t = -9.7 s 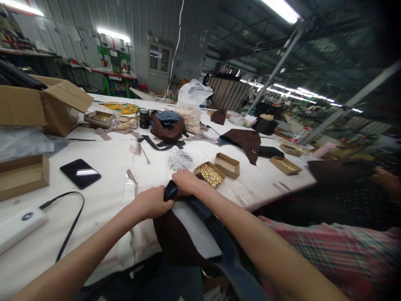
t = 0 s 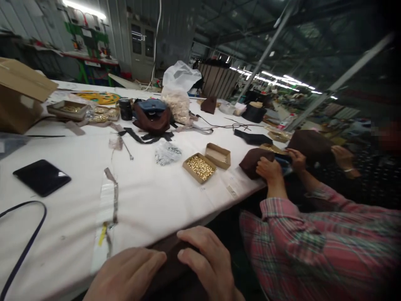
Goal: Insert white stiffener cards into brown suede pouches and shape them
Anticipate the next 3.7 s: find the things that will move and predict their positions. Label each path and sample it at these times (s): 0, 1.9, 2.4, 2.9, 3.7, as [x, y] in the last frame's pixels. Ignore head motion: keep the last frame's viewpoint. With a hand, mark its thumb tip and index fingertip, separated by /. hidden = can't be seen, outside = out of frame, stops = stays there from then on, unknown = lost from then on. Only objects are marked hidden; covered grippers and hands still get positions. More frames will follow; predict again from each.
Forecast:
brown suede pouch with blue lining: [170, 269] [166, 284] outside outside outside
left hand: [157, 284]/[167, 261] [155, 287]/[168, 256] [139, 288]/[152, 285] outside/[167, 299] outside
right hand: [191, 268]/[184, 261] [194, 277]/[182, 278] [176, 294]/[168, 299] [185, 291]/[177, 283] outside

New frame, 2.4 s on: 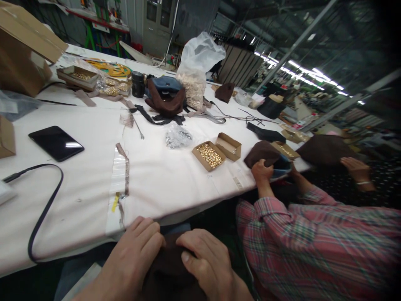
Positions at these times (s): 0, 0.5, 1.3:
brown suede pouch with blue lining: [170, 269] [181, 276] [179, 283]
left hand: [155, 250]/[167, 250] [156, 279]/[181, 262] [162, 278]/[172, 270]
right hand: [192, 260]/[185, 263] [198, 259]/[191, 252] [203, 277]/[196, 279]

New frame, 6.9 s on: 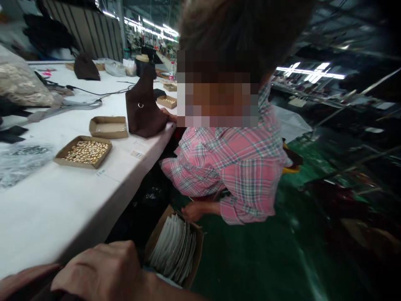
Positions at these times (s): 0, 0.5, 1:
brown suede pouch with blue lining: [31, 286] [13, 283] outside

